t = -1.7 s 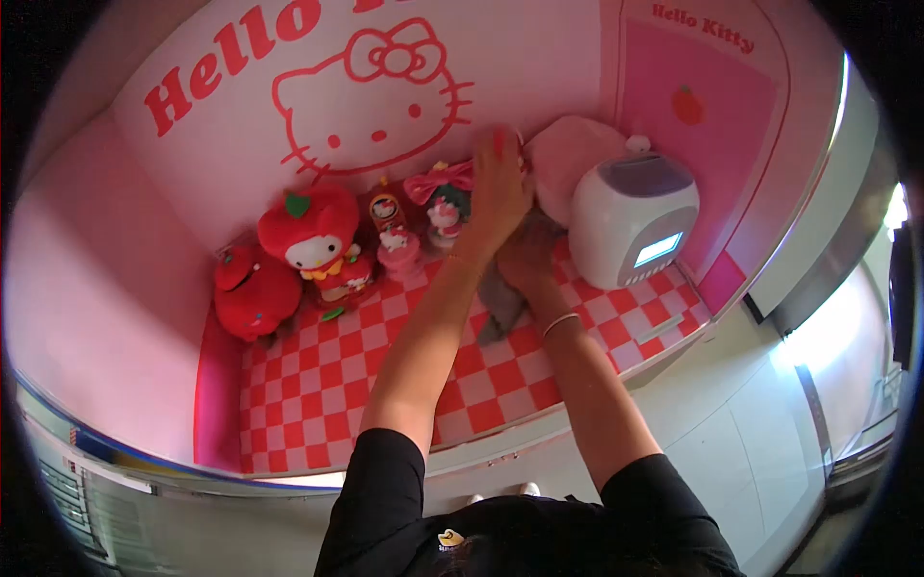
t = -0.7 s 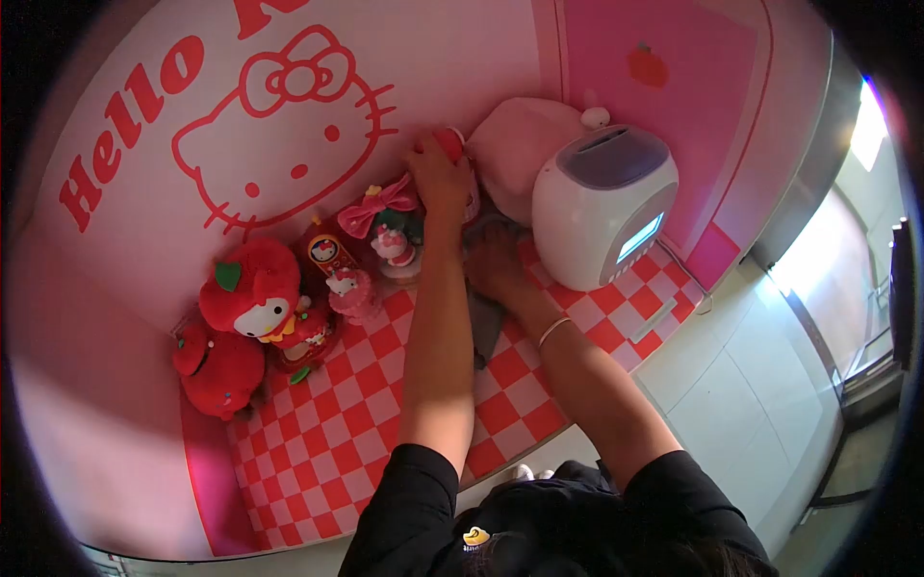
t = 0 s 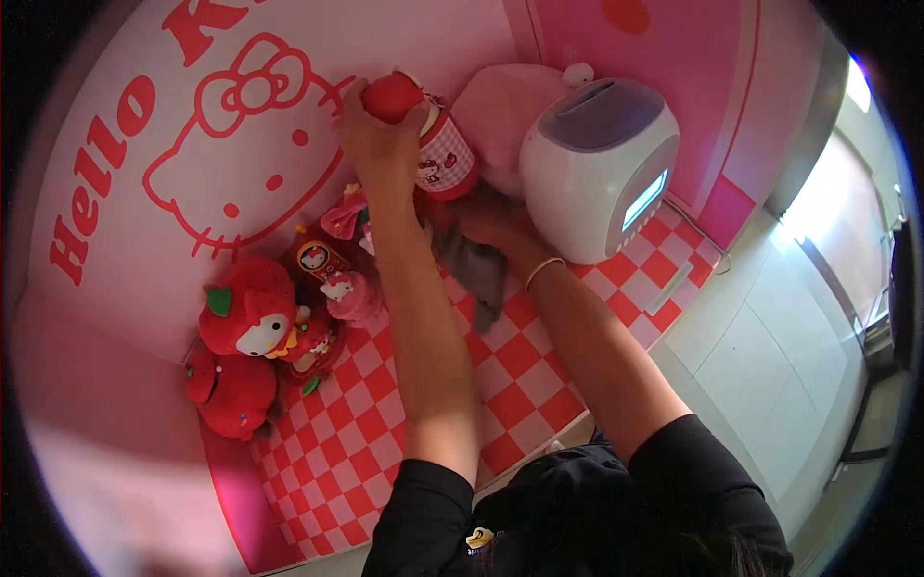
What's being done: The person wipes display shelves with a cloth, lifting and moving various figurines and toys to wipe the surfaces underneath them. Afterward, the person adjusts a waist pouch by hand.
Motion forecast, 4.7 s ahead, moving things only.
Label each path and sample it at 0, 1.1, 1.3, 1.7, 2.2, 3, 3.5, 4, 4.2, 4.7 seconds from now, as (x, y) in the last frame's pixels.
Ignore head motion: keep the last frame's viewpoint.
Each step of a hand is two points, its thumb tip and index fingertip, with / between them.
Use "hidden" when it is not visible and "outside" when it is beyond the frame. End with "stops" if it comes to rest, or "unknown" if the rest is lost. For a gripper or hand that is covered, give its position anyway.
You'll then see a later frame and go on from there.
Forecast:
gray cleaning cloth: (476, 265) (490, 308) (493, 322) (494, 324) (493, 319) (490, 309) (492, 309) (460, 305) (434, 290) (444, 298)
red Hello Kitty thermos bottle: (432, 146) (444, 160) (448, 166) (449, 168) (450, 167) (438, 165) stops
glass dome ornament with pink bow: (357, 226) (357, 226) (357, 226) (357, 226) (357, 226) (357, 226) (386, 231) (351, 217) (348, 218) (358, 210)
left hand: (424, 105)/(371, 84) (441, 126)/(399, 103) (444, 134)/(405, 111) (447, 141)/(414, 119) (445, 144)/(412, 120) (383, 153)/(343, 118) (366, 201)/(356, 182) (330, 188)/(315, 159) (325, 189)/(308, 160) (332, 183)/(314, 160)
right hand: (444, 205)/(439, 176) (474, 265)/(465, 260) (471, 277)/(467, 272) (476, 274)/(475, 268) (475, 273)/(471, 267) (470, 269)/(468, 262) (473, 270)/(461, 256) (424, 266)/(406, 242) (397, 248)/(385, 220) (411, 266)/(385, 262)

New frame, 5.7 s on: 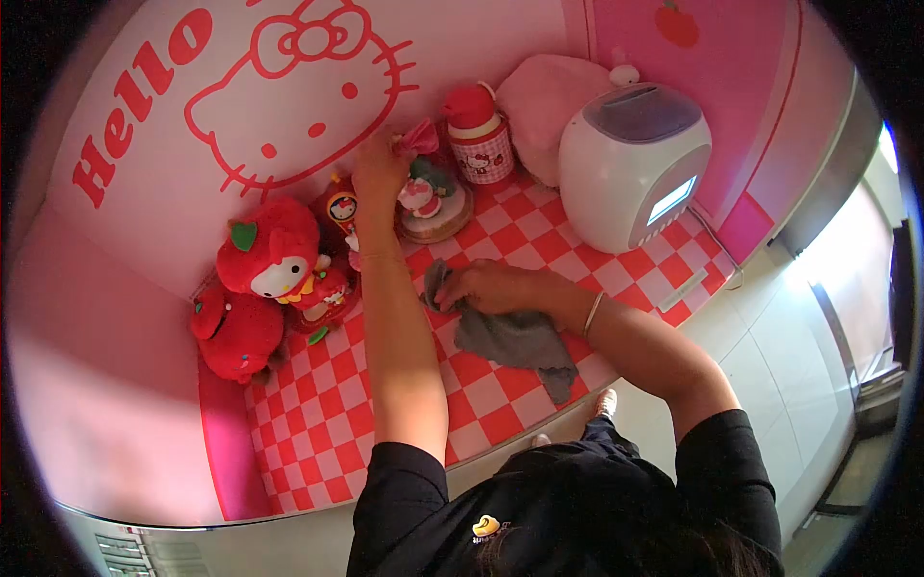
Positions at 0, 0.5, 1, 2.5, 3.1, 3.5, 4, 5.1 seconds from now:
gray cleaning cloth: (505, 332) (504, 331) (502, 328) (449, 381) (460, 359) (461, 358) (455, 346) (476, 379)
small pink Hello Kitty trinket box: (372, 252) (372, 252) (372, 252) (372, 252) (379, 242) (386, 237) (387, 234) (389, 255)
left hand: (409, 153)/(399, 134) (408, 161)/(401, 144) (398, 167)/(388, 144) (411, 325)/(405, 293) (387, 256)/(347, 224) (392, 247)/(347, 215) (381, 237)/(339, 198) (393, 248)/(356, 212)
right hand: (470, 299)/(445, 307) (466, 296)/(444, 301) (468, 293)/(444, 292) (391, 352)/(376, 326) (425, 311)/(420, 292) (425, 306)/(421, 289) (414, 295)/(393, 272) (427, 355)/(397, 362)

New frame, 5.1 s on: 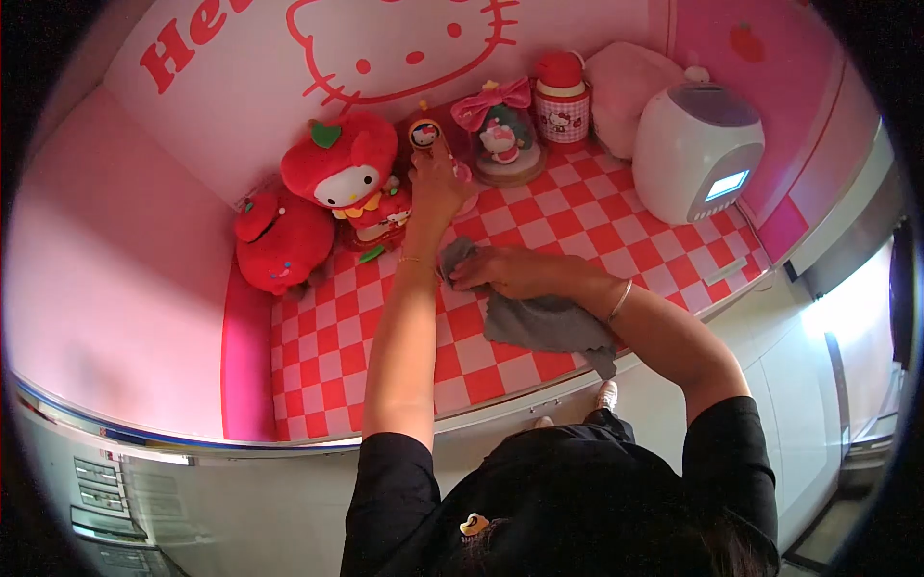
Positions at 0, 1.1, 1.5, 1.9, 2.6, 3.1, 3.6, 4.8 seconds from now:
gray cleaning cloth: (533, 316) (542, 306) (512, 287) (474, 315) (369, 354) (333, 367) (320, 399) (364, 440)
left hand: (468, 180)/(439, 140) (542, 257)/(515, 222) (567, 341)/(546, 304) (525, 379)/(501, 356) (382, 402)/(357, 392) (338, 421)/(321, 413) (320, 447)/(309, 445) (351, 507)/(340, 503)
right hand: (489, 284)/(457, 287) (492, 255)/(485, 225) (484, 250)/(488, 225) (439, 298)/(443, 262) (309, 350)/(300, 315) (281, 375)/(274, 346) (278, 410)/(272, 370) (304, 448)/(283, 437)

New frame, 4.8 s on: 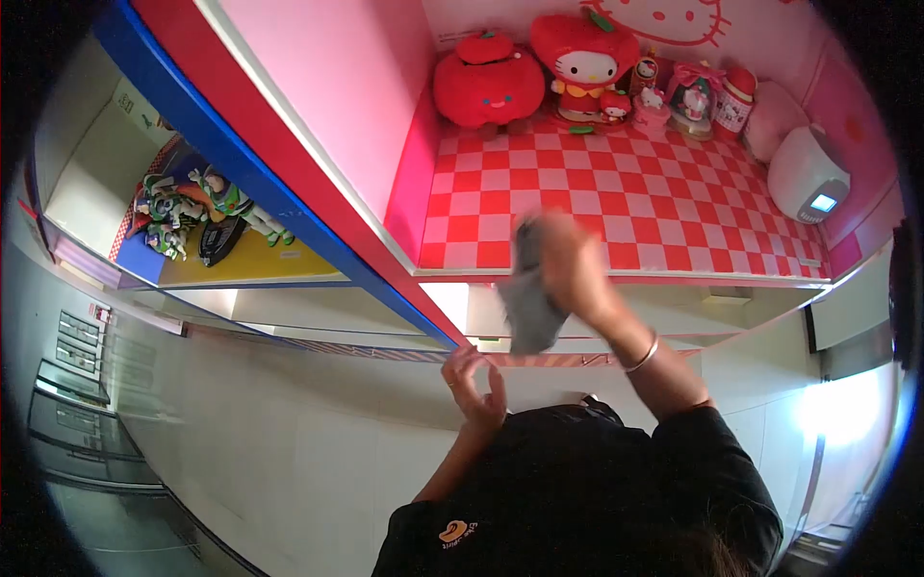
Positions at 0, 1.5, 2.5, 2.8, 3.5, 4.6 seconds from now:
gray cleaning cloth: (533, 291) (568, 204) stops
left hand: (492, 367)/(488, 357) (524, 472)/(523, 468) (567, 397)/(576, 377) (566, 392)/(569, 378) (587, 388)/(591, 373) (608, 403)/(613, 396)
right hand: (532, 251)/(523, 226) (623, 418)/(623, 414) (673, 429)/(683, 430) (670, 452)/(673, 456) (628, 364)/(636, 361) (655, 389)/(648, 368)

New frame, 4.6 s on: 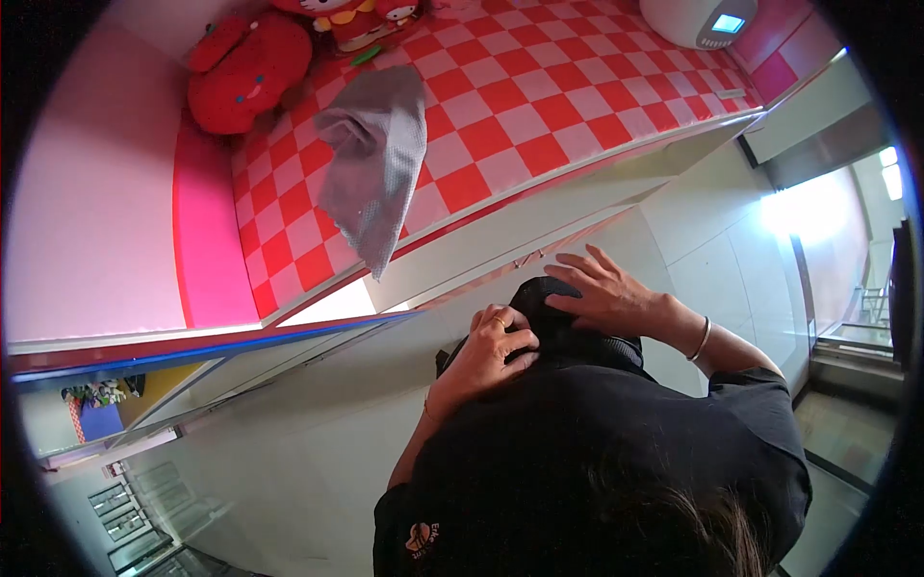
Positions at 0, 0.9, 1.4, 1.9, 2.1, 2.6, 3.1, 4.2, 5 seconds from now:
black handheld device: hidden hidden hidden hidden (646, 309) (707, 348) (681, 306) (595, 266) (609, 233)
left hand: (530, 357)/(532, 347) (520, 324)/(523, 300) (537, 328)/(533, 324) (587, 295)/(579, 291) (609, 297)/(601, 278) (537, 340)/(546, 327) (602, 334)/(600, 336) (565, 337)/(571, 323) (603, 328)/(606, 316)
right hand: (583, 314)/(563, 297) (617, 307)/(606, 294) (637, 311)/(633, 300) (622, 279)/(610, 280) (621, 288)/(610, 291) (680, 353)/(678, 355) (663, 292)/(655, 297) (583, 251)/(571, 247) (605, 218)/(595, 214)

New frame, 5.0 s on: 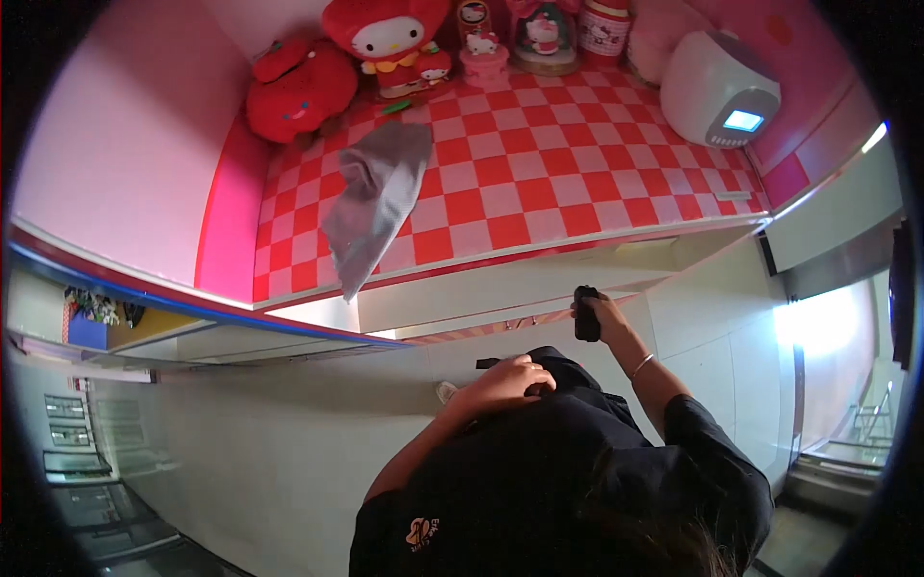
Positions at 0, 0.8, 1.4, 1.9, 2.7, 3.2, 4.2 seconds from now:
black handheld device: (586, 314) (538, 326) (589, 399) (600, 408) (624, 428) (618, 399) (535, 339)
left hand: (540, 398)/(548, 389) (503, 398)/(501, 397) (408, 446)/(406, 443) (429, 407)/(424, 403) (455, 385)/(462, 369) (458, 385)/(466, 368) (519, 389)/(517, 387)
right hand: (585, 300)/(577, 294) (529, 310)/(525, 311) (570, 410)/(562, 397) (573, 420)/(568, 408) (595, 437)/(587, 431) (593, 406)/(583, 403) (514, 326)/(506, 318)

